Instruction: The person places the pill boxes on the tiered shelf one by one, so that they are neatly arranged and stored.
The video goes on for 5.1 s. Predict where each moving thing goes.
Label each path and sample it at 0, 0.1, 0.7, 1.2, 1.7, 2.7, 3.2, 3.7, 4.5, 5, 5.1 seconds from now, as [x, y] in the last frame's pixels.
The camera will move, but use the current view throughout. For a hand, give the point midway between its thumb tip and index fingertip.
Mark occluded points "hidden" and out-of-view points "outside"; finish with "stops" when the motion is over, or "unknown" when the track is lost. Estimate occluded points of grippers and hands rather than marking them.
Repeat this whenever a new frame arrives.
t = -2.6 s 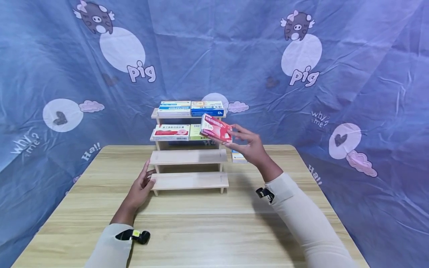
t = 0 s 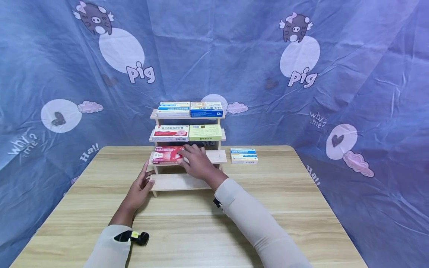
right hand: [179, 158] [179, 158] [178, 158] [179, 159] [180, 156] [191, 160] [200, 163] [213, 166] [233, 157] [245, 152] [246, 151]

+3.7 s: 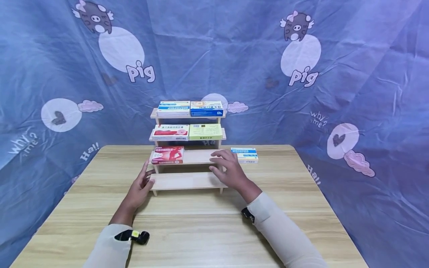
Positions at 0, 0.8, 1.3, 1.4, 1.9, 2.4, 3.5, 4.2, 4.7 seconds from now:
right hand: [213, 165] [234, 156] [245, 151] [247, 150] [247, 152] [251, 151] [255, 155] stops

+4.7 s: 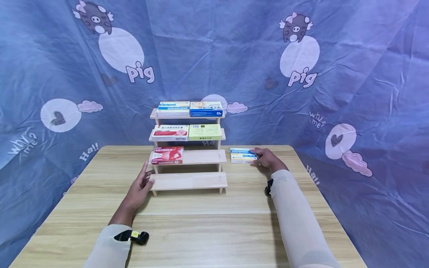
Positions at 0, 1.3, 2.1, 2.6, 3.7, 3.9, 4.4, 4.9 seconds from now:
white and blue pill box: [244, 156] [245, 151] [248, 152] [248, 151] [246, 153] [244, 153] [239, 155] [229, 155]
right hand: [255, 157] [258, 154] [262, 155] [262, 155] [261, 158] [259, 158] [254, 159] [244, 159]

